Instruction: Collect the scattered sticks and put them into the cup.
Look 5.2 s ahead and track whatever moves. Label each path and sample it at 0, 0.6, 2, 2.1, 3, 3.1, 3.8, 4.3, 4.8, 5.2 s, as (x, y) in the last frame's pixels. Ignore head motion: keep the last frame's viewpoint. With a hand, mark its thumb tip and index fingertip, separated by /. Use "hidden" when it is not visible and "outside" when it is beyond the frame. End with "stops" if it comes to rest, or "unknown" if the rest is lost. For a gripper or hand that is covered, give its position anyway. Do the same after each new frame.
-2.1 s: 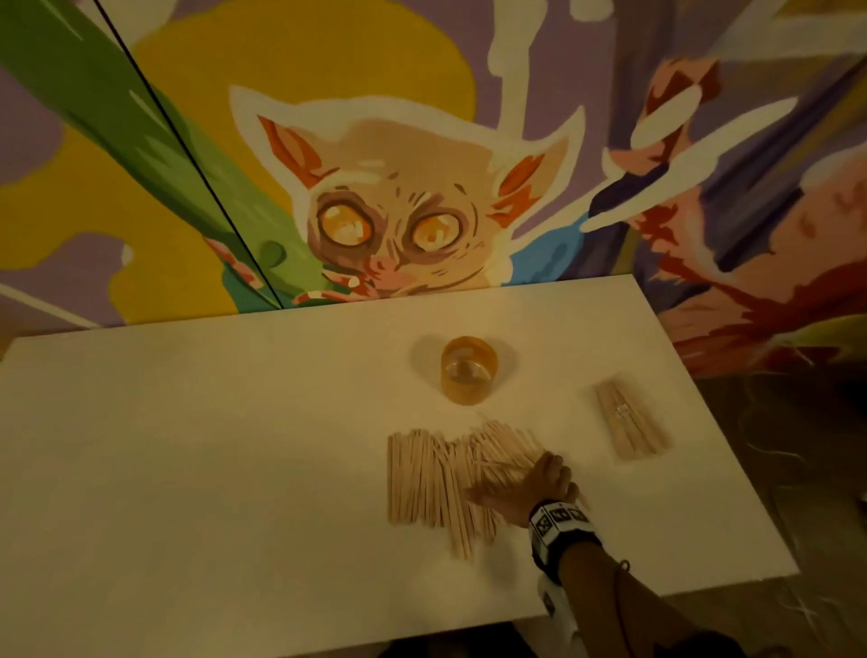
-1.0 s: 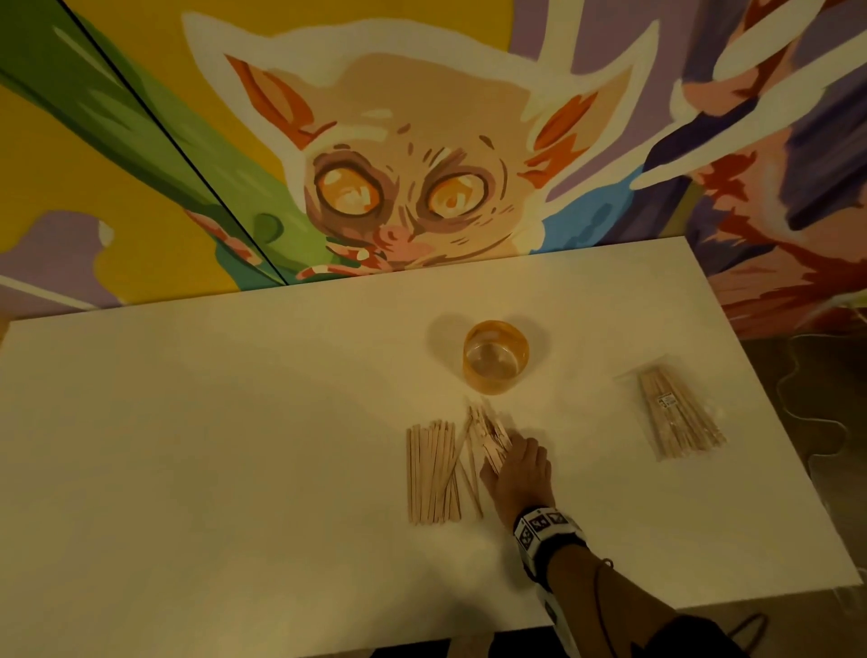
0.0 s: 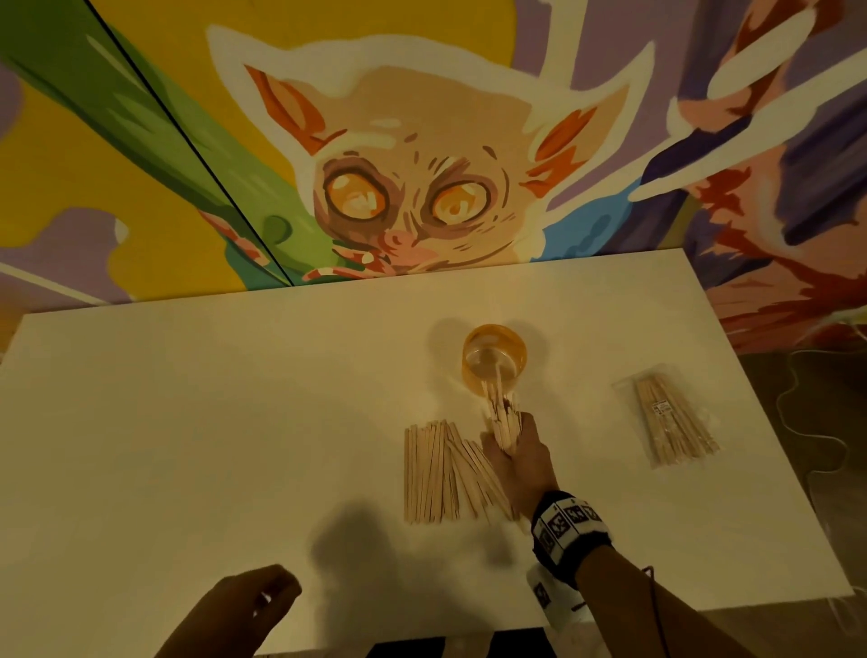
bunch of wooden sticks: (504, 418) (525, 404) (517, 310) (511, 318) (488, 347) stops
bunch of wooden sticks: (443, 472) (443, 472) (443, 472) (443, 472) (443, 472) (443, 472) (451, 469) (453, 460) (494, 459) (515, 452)
few wooden sticks: hidden hidden hidden hidden hidden hidden hidden hidden (446, 469) (451, 447)
left hand: (294, 597)/(302, 600) (451, 457)/(465, 482) (459, 380)/(457, 385) (461, 391)/(457, 400) (396, 455)/(388, 453) (403, 465)/(388, 462) (448, 487)/(450, 488) (451, 485)/(461, 480) (466, 464)/(428, 466) (450, 469)/(433, 458)
right hand: (486, 436)/(500, 423) (513, 375)/(506, 392) (492, 305)/(493, 307) (486, 311)/(492, 314) (494, 439)/(502, 438) (490, 461)/(501, 453) (443, 460)/(452, 473) (444, 456)/(454, 458) (478, 445)/(482, 454) (503, 443)/(501, 445)

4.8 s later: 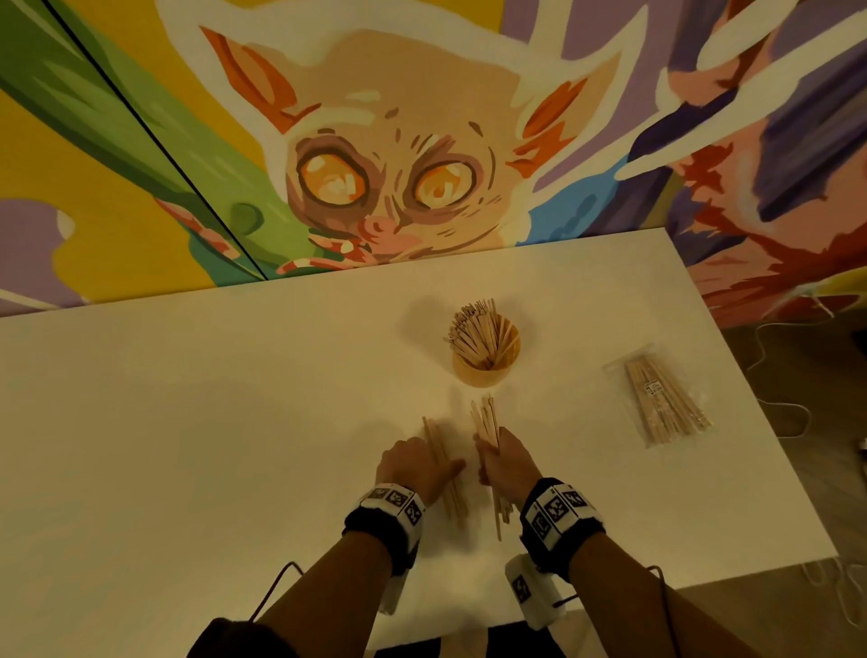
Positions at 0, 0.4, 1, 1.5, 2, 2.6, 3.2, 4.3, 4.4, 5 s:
bunch of wooden sticks: (492, 450) (514, 441) (522, 434) (556, 325) (503, 309) hidden hidden hidden hidden hidden
few wooden sticks: (443, 464) (446, 440) (450, 443) (449, 448) (449, 451) (415, 383) (478, 314) hidden hidden hidden
pair of wooden sticks: hidden hidden hidden hidden hidden (437, 467) hidden (508, 343) (511, 334) hidden
left hand: (464, 457)/(424, 462) (447, 463)/(428, 453) (451, 467)/(431, 450) (437, 467)/(433, 458) (432, 463)/(434, 460) (411, 395)/(415, 416) (486, 320)/(483, 316) (509, 347)/(509, 352) (507, 336)/(511, 346) (490, 335)/(481, 348)
right hand: (475, 437)/(479, 445) (501, 433)/(498, 435) (509, 426)/(505, 428) (546, 313)/(535, 315) (494, 312)/(505, 295) (482, 391)/(482, 372) (457, 465)/(459, 467) (523, 377)/(518, 376) (515, 359)/(507, 357) (528, 309)/(531, 302)

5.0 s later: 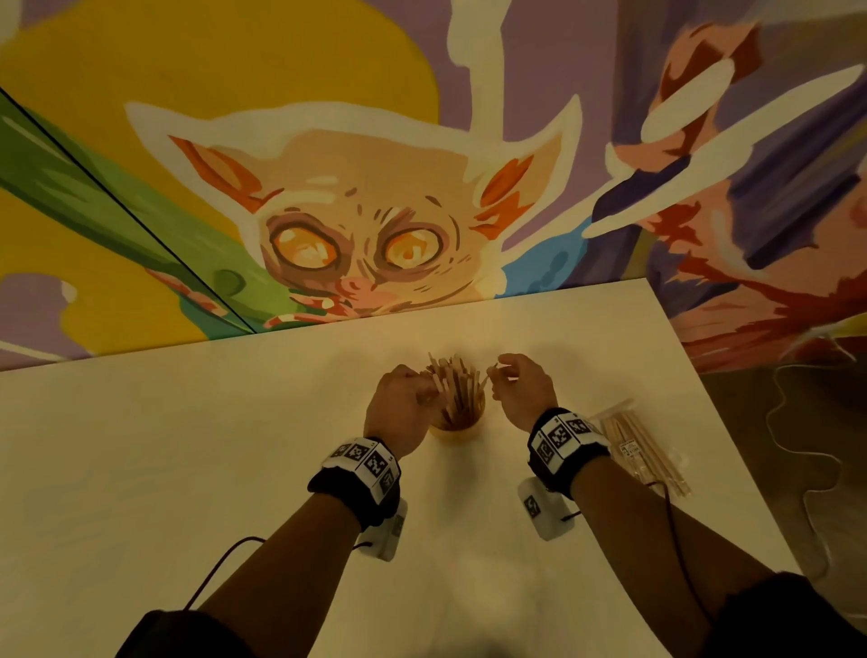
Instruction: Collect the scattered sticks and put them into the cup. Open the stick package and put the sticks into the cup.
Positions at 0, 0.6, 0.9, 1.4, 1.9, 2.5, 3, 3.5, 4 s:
clear plastic stick bag: (639, 449) (639, 449) (639, 449) (636, 452) (640, 469) (607, 460) (500, 462) (449, 439) (455, 448)
bundle of wooden stir sticks: (642, 452) (642, 452) (642, 452) (642, 455) (643, 469) (611, 462) (524, 492) (460, 471) (450, 493)
left hand: (448, 398)/(440, 410) (435, 388)/(430, 356) (531, 433)/(534, 421) (614, 457)/(594, 461) (631, 443)/(609, 447) (579, 455)/(563, 441) (477, 451)/(488, 442) (475, 484)/(480, 467) (429, 439)/(410, 359)
right hand: (492, 368)/(498, 360) (493, 361)/(483, 339) (604, 405)/(613, 385) (623, 459)/(667, 440) (630, 449)/(635, 447) (581, 486)/(598, 426) (520, 517)/(517, 526) (461, 527)/(446, 514) (458, 447)/(432, 458)

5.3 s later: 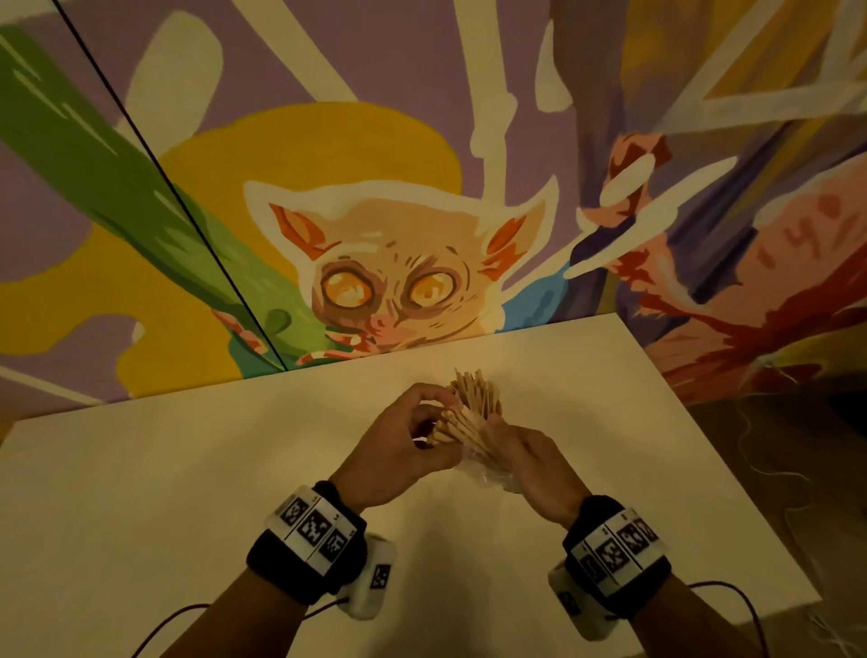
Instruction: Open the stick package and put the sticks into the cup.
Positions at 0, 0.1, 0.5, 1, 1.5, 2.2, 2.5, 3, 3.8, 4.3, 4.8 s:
clear plastic stick bag: (488, 454) (495, 450) (523, 430) (533, 423) (578, 399) (582, 390) (586, 381) (593, 403) (614, 416) (622, 437) (607, 436)
bundle of wooden stir sticks: (467, 433) (469, 428) (491, 410) (495, 403) (477, 392) hidden hidden hidden hidden hidden hidden
left hand: (463, 453)/(458, 407) (479, 451)/(470, 406) (512, 426)/(511, 414) (490, 406)/(492, 398) (473, 383)/(469, 383) (498, 402)/(494, 389) (542, 373)/(539, 382) (561, 358)/(566, 385) (600, 423)/(593, 390) (596, 418)/(592, 426) (605, 440)/(591, 425)
right hand: (492, 420)/(467, 442) (497, 417)/(481, 445) (517, 413)/(504, 426) (539, 401)/(525, 417) (589, 386)/(570, 405) (581, 398)/(559, 393) (587, 390)/(565, 387) (621, 406)/(621, 440) (644, 394)/(625, 409) (631, 418)/(633, 414) (616, 455)/(607, 416)

